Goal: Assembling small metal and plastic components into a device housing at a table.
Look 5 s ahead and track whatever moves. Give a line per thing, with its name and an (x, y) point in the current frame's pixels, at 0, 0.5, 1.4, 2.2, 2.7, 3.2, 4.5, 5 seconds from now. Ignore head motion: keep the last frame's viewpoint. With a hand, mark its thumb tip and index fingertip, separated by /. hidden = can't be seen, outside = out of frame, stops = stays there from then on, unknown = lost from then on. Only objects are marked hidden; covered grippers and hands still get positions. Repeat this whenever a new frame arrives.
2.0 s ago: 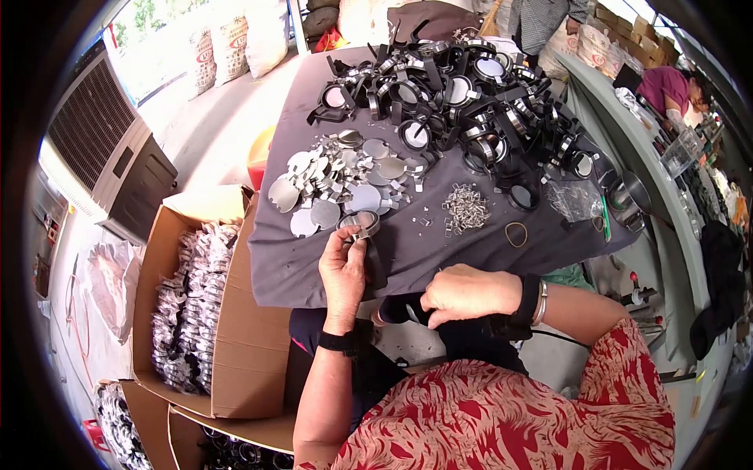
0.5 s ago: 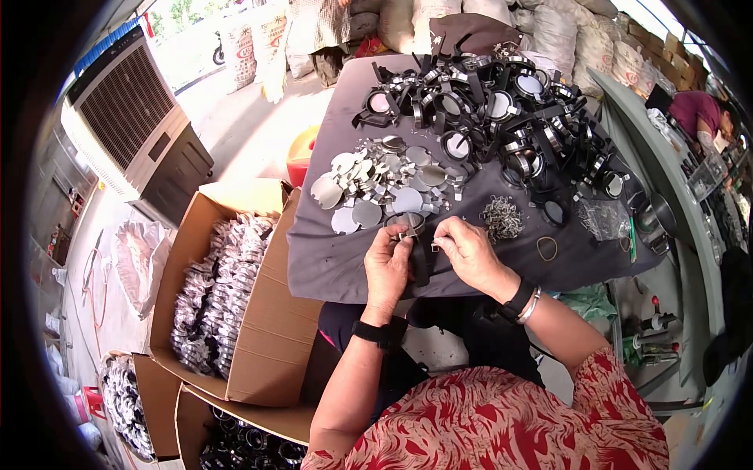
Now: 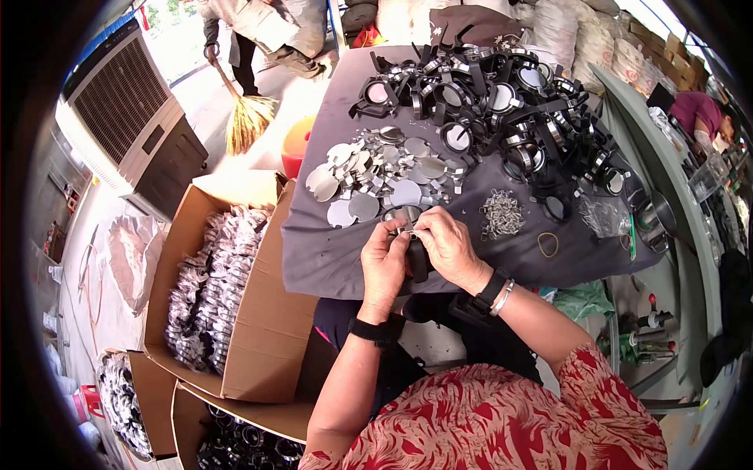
thin metal pin: hidden hidden hidden (530, 219) (420, 227) (419, 231) hidden hidden
right hand: (419, 230)/(423, 225) (415, 234)/(420, 232) (589, 224)/(589, 223) (517, 220)/(518, 218) (420, 225)/(419, 226) (421, 233)/(422, 235) (422, 241)/(434, 221) (419, 238)/(449, 217)

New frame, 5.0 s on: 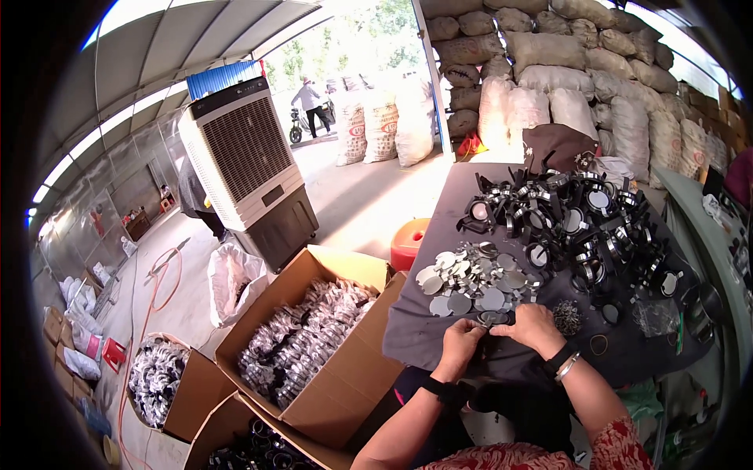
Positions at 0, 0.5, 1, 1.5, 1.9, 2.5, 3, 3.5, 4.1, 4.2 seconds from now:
black ring housing with metal rim and handle: (494, 320) (503, 326) (502, 327) (493, 327) (492, 325) (488, 326) (489, 209) hidden hidden hidden
left hand: (484, 326)/(481, 329) (487, 329)/(484, 330) (486, 329)/(483, 327) (488, 331)/(485, 329) (484, 340)/(483, 334) (486, 336)/(477, 330) (483, 210)/(481, 213) (407, 270)/(408, 266) outside outside
right hand: (497, 333)/(523, 319) (526, 328)/(521, 323) (519, 340)/(522, 330) (498, 339)/(500, 334) (494, 336)/(497, 327) (498, 332)/(502, 326) (517, 355)/(524, 350) (522, 352)/(528, 349) (546, 338)/(546, 334) (546, 338)/(546, 334)

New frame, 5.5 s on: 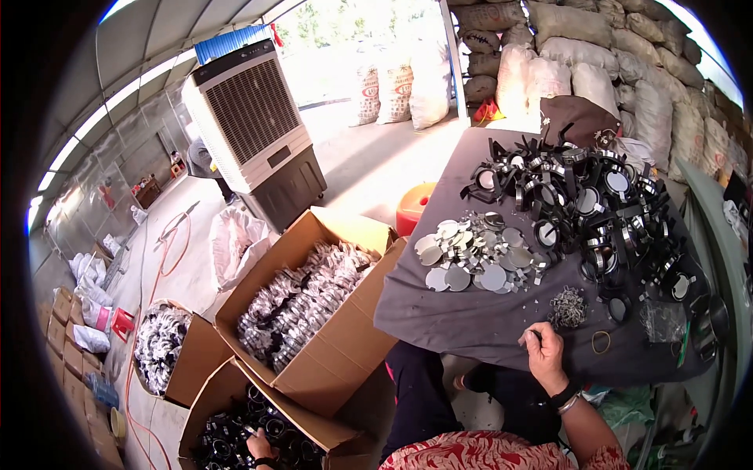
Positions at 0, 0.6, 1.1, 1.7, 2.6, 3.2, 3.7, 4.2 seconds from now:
black ring housing with metal rim and handle: hidden (400, 311) (475, 302) (474, 305) (479, 303) (480, 310) (477, 299) (478, 301)
round metal lid with tab: hidden hidden hidden hidden (503, 305) (480, 297) stops
left hand: (260, 429)/(264, 436) (413, 329)/(412, 337) (471, 326)/(474, 308) (473, 317)/(475, 311) (483, 323)/(475, 295) (490, 326)/(471, 288) (485, 325)/(485, 305) (474, 313)/(479, 304)
right hand: (527, 333)/(529, 334) (463, 357)/(470, 340) (469, 360)/(480, 357) (511, 288)/(511, 287) (522, 317)/(518, 313) (494, 308)/(494, 302) (490, 317)/(489, 313) (541, 288)/(539, 288)

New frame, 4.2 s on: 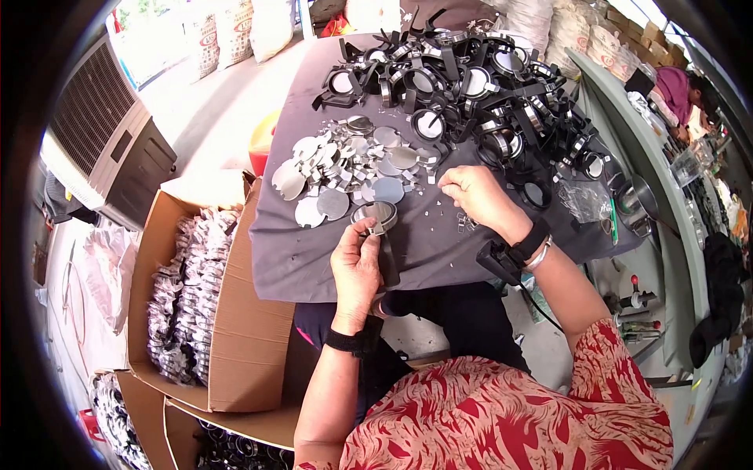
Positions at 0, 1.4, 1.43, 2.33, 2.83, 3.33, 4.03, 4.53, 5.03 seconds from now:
black ring housing with metal rim and handle: (375, 220) (395, 213) (395, 212) (397, 212) (390, 212) (384, 214) (393, 215) stops
round metal lid with tab: (375, 214) (395, 208) (395, 207) (397, 207) (388, 207) (381, 209) (391, 210) stops
thin metal pin: hidden hidden hidden hidden hidden hidden (466, 217) (414, 224) (407, 223)
left hand: (375, 236)/(377, 223) (392, 226)/(397, 215) (392, 226)/(396, 216) (394, 233)/(394, 218) (381, 227)/(383, 219) (379, 229)/(379, 220) (389, 231)/(389, 221) stops
right hand: (447, 186)/(443, 187) (457, 230)/(457, 228) (453, 230)/(454, 227) (407, 227)/(409, 223) (506, 206)/(508, 205) (557, 203)/(557, 202) (459, 218)/(460, 218) (410, 225)/(408, 229) (408, 224)/(408, 233)

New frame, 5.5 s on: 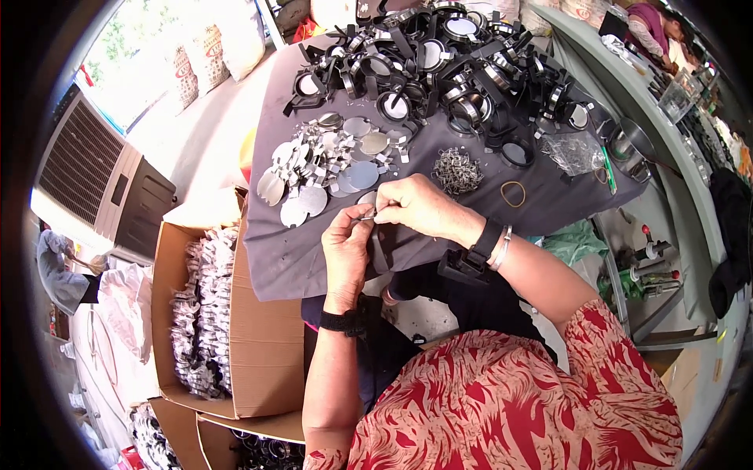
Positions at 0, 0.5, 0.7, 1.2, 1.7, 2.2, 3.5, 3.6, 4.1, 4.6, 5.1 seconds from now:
black ring housing with metal rim and handle: (369, 207) (374, 207) (375, 209) (376, 209) (368, 208) (351, 224) hidden hidden hidden hidden hidden
black ring housing with metal rim and handle: hidden hidden hidden hidden hidden hidden hidden hidden hidden (268, 312) (348, 211)
left hand: (369, 219)/(372, 206) (360, 223)/(352, 215) (359, 222)/(355, 217) (360, 222)/(357, 223) (361, 228)/(357, 226) (359, 231)/(348, 227) (270, 446)/(273, 446) (306, 450)/(302, 447) (324, 463)/(316, 467) (281, 334)/(267, 322) (367, 233)/(348, 206)
right hand: (381, 216)/(388, 207) (402, 204)/(405, 196) (415, 204)/(405, 205) (413, 218)/(405, 208) (375, 222)/(377, 210) (365, 217)/(368, 207) (471, 187)/(468, 181) (472, 184)/(469, 181) (463, 184)/(458, 181) (340, 303)/(339, 298) (373, 244)/(376, 238)

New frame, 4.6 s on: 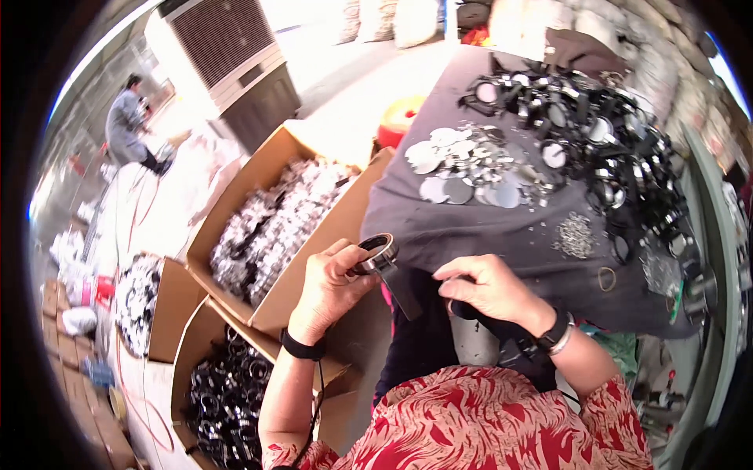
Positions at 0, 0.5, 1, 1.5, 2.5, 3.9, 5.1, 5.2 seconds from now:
black ring housing with metal rim and handle: (374, 255) (488, 216) (483, 216) (486, 216) (488, 220) (487, 215) (489, 219) (490, 221)
round metal lid with tab: hidden hidden hidden (518, 211) (492, 210) (487, 209) (492, 215) (492, 217)
left hand: (371, 280)/(368, 262) (494, 243)/(489, 212) (485, 241)/(483, 214) (492, 240)/(489, 210) (495, 245)/(491, 215) (481, 234)/(487, 224) (485, 238)/(490, 229) (486, 239)/(491, 230)
right hand: (447, 284)/(444, 280) (492, 254)/(496, 251) (529, 211)/(528, 208) (533, 228)/(537, 227) (500, 238)/(503, 230) (500, 169)/(500, 168) (510, 145)/(505, 136) (508, 138)/(499, 127)

